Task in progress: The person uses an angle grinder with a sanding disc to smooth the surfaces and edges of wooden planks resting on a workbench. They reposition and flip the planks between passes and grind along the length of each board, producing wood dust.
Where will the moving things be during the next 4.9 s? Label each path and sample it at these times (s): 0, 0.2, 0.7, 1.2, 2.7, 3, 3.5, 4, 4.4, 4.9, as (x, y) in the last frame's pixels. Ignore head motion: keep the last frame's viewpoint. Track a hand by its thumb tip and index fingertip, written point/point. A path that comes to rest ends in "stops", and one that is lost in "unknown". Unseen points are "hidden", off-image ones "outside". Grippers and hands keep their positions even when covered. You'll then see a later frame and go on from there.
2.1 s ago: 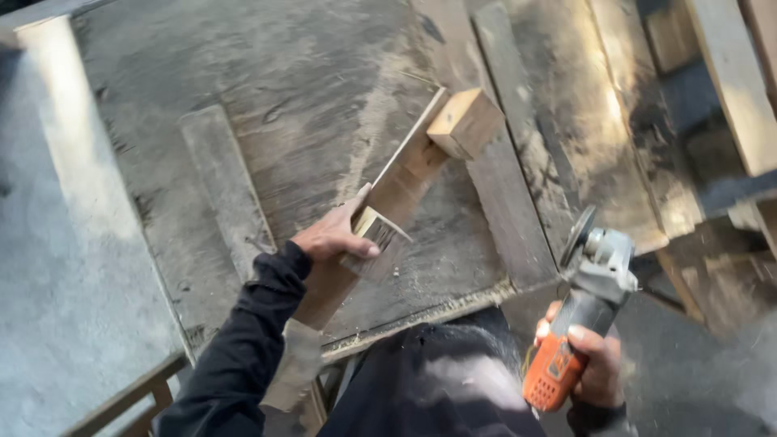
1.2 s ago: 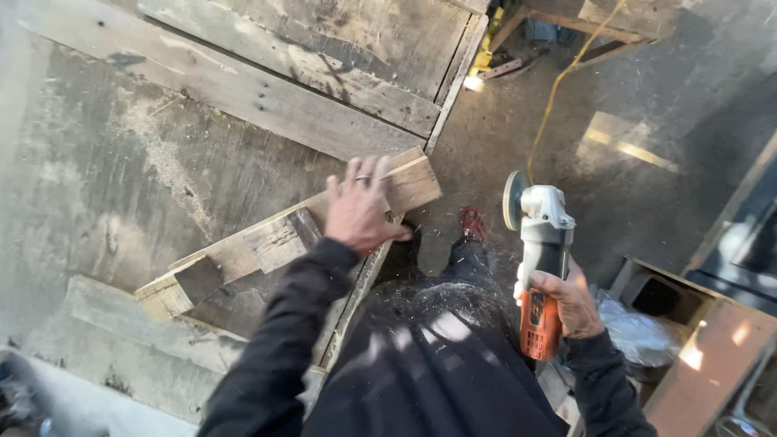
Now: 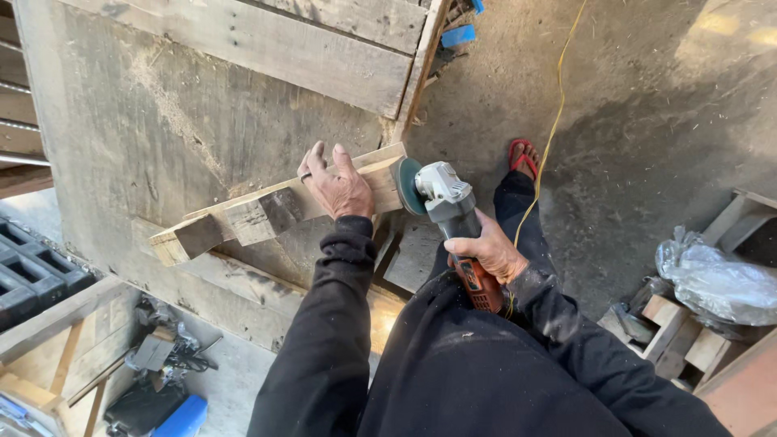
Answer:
orange and gray angle grinder: (459, 228) (460, 223) (462, 232) (457, 229) (455, 205) (451, 193) (459, 199) (458, 194) (450, 205) (452, 205)
wooden plank with three blocks: (279, 206) (280, 206) (282, 210) (271, 214) (260, 206) (261, 203) stops
left hand: (336, 132)/(316, 129) (343, 136)/(311, 121) (342, 137)/(309, 119) (335, 139)/(307, 124) (330, 131)/(310, 117) stops
right hand: (449, 244)/(446, 213) (446, 236)/(445, 209) (448, 249)/(448, 212) (447, 243)/(445, 215) (446, 213)/(445, 198) (441, 203)/(440, 193) (449, 203)/(448, 194) (445, 200)/(443, 189) (442, 220)/(438, 199) (441, 223)/(438, 191)

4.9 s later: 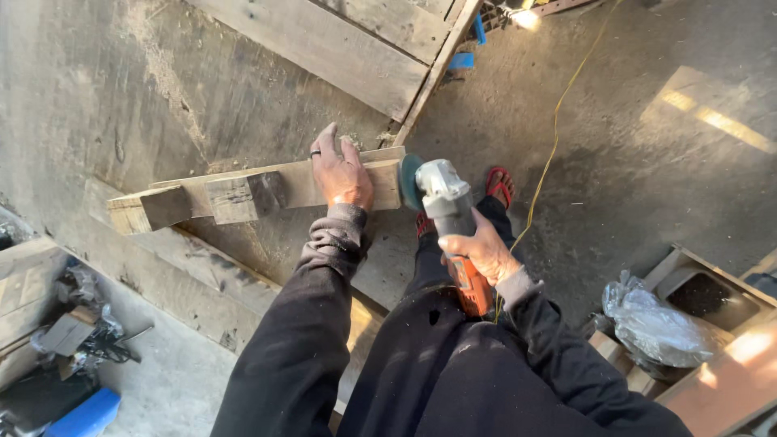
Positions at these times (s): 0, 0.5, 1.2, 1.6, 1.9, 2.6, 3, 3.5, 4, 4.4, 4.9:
orange and gray angle grinder: (454, 227) (450, 248) (461, 244) (461, 227) (458, 218) (445, 253) (448, 245) (448, 254) (417, 229) (385, 252) (369, 236)
wooden plank with three blocks: (260, 191) (262, 192) (261, 192) (261, 189) (259, 187) (257, 188) (257, 188) (237, 188) (237, 188) (236, 193) (228, 193)
left hand: (345, 130)/(331, 113) (347, 132)/(332, 114) (348, 132)/(334, 114) (347, 126)/(333, 108) (344, 123)/(330, 105) (340, 129)/(328, 111) (338, 127)/(327, 108) (260, 163)/(251, 144) (186, 234)/(127, 205) (193, 227)/(147, 210) (196, 237)/(141, 212)
right hand: (443, 243)/(441, 211) (444, 262)/(438, 237) (456, 249)/(448, 234) (455, 228)/(449, 215) (446, 216)/(441, 209) (436, 268)/(431, 235) (431, 246)/(431, 222) (427, 271)/(441, 226) (414, 268)/(429, 208) (384, 287)/(399, 232) (360, 270)/(382, 210)

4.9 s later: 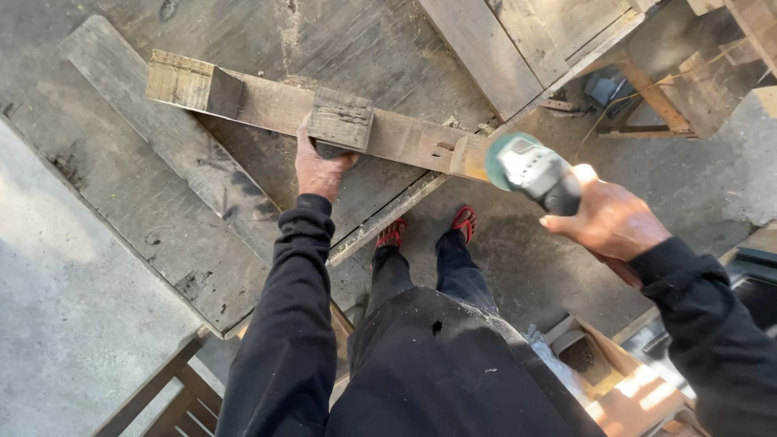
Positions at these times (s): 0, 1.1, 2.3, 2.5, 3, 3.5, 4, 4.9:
orange and gray angle grinder: (561, 197) (615, 261) (595, 255) (579, 263) (552, 266) (547, 266) (569, 240) (585, 240)
wooden plank with three blocks: (340, 121) (341, 112) (410, 105) (423, 99) (440, 107) (443, 108) (454, 106) (449, 105)
left hand: (369, 141)/(317, 91) (379, 66)/(339, 100) (515, 215)/(555, 168) (537, 200)/(569, 154) (610, 150)/(583, 159) (611, 150)/(587, 155) (614, 137)/(606, 132) (616, 120)/(623, 102)
right hand: (546, 223)/(574, 180) (602, 263)/(604, 250) (591, 253)/(581, 239) (577, 258)/(563, 244) (555, 259)/(539, 239) (547, 257)/(534, 239) (573, 227)/(555, 216) (587, 228)/(565, 209)

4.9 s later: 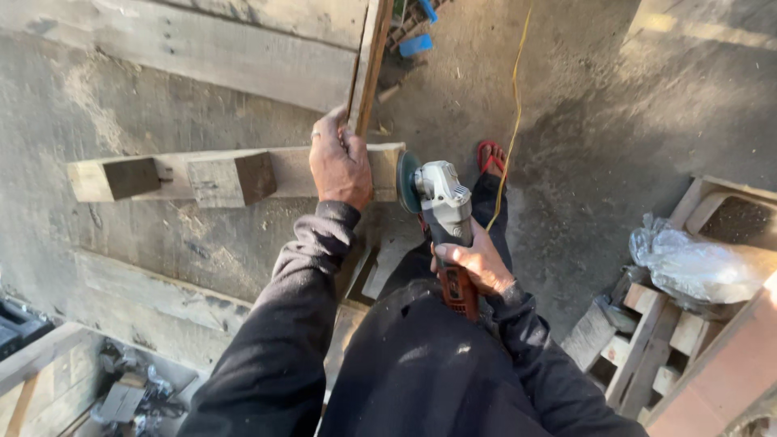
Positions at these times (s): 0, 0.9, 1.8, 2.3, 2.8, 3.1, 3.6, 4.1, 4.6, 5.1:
orange and gray angle grinder: (450, 233) (445, 258) (333, 148) (259, 118) (182, 85) outside outside outside outside (118, 49)
wooden plank with three blocks: (237, 176) (215, 151) (78, 285) (72, 331) (93, 314) stops
wooden plank with three blocks: hidden hidden hidden hidden outside outside outside outside (59, 215) (60, 194)
left hand: (348, 92)/(341, 60) (154, 163)/(132, 122) (31, 362)/outside outside outside outside outside outside/(9, 21) (15, 245)/(88, 241) (43, 226)/(90, 234)
right hand: (422, 234)/(423, 197) (417, 246)/(404, 217) (288, 159)/(291, 148) (170, 130)/(191, 122) (145, 49)/(176, 74) outside outside outside outside/(123, 18) (93, 52)/(141, 74)

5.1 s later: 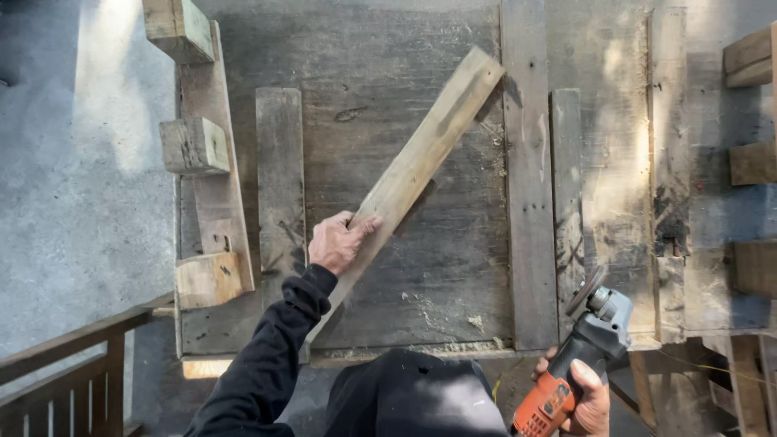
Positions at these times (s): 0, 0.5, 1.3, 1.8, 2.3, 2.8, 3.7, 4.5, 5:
orange and gray angle grinder: (579, 362) (628, 330) (623, 352) (645, 320) (625, 275) (616, 256) (615, 270) (438, 306) (394, 377)
wooden plank with three blocks: (395, 200) (356, 169) (490, 152) (477, 179) (427, 197) (403, 218) (404, 221) (396, 227) (396, 227)
left hand: (380, 219)/(361, 227) (391, 228)/(387, 236) (509, 180)/(506, 127) (470, 215)/(519, 150) (448, 228)/(424, 164) (431, 250)/(384, 196) (441, 257)/(391, 201) (461, 318)/(453, 299) (402, 394)/(403, 374)
right hand: (576, 350)/(546, 336) (625, 320)/(593, 310) (624, 346)/(589, 328) (653, 317)/(606, 297) (625, 254)/(597, 255) (612, 258)/(586, 265) (610, 278)/(591, 265) (458, 344)/(449, 296) outside/(420, 356)

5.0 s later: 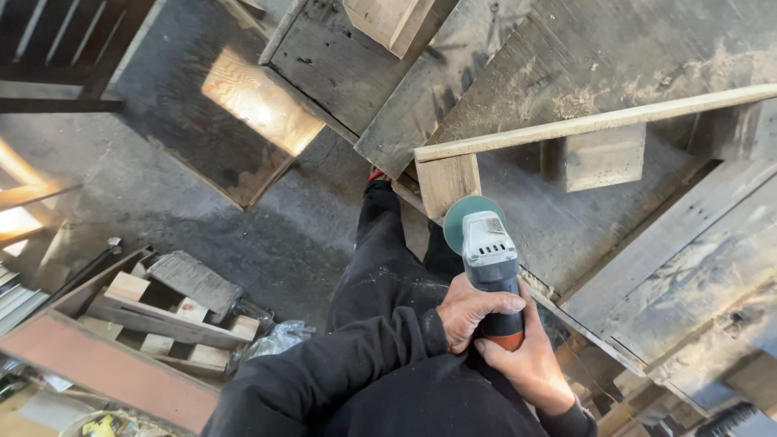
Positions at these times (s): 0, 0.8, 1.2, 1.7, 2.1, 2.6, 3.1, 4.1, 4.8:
orange and gray angle grinder: (494, 277) (484, 269) (488, 257) (510, 249) (527, 245) (528, 245) (523, 276) (532, 262) (469, 278)
left hand: (518, 301)/(519, 283) (507, 280)/(508, 265) (509, 271)/(512, 260) (535, 257)/(530, 259) (562, 246)/(555, 250) (561, 255)/(554, 258) (554, 285)/(544, 270) (562, 270)/(555, 265) (494, 292)/(486, 268)
right hand: (480, 340)/(517, 274) (472, 323)/(503, 259) (474, 313)/(508, 250) (501, 305)/(515, 261) (530, 294)/(533, 249) (528, 299)/(523, 260) (518, 316)/(523, 275) (530, 310)/(527, 262) (482, 333)/(491, 258)

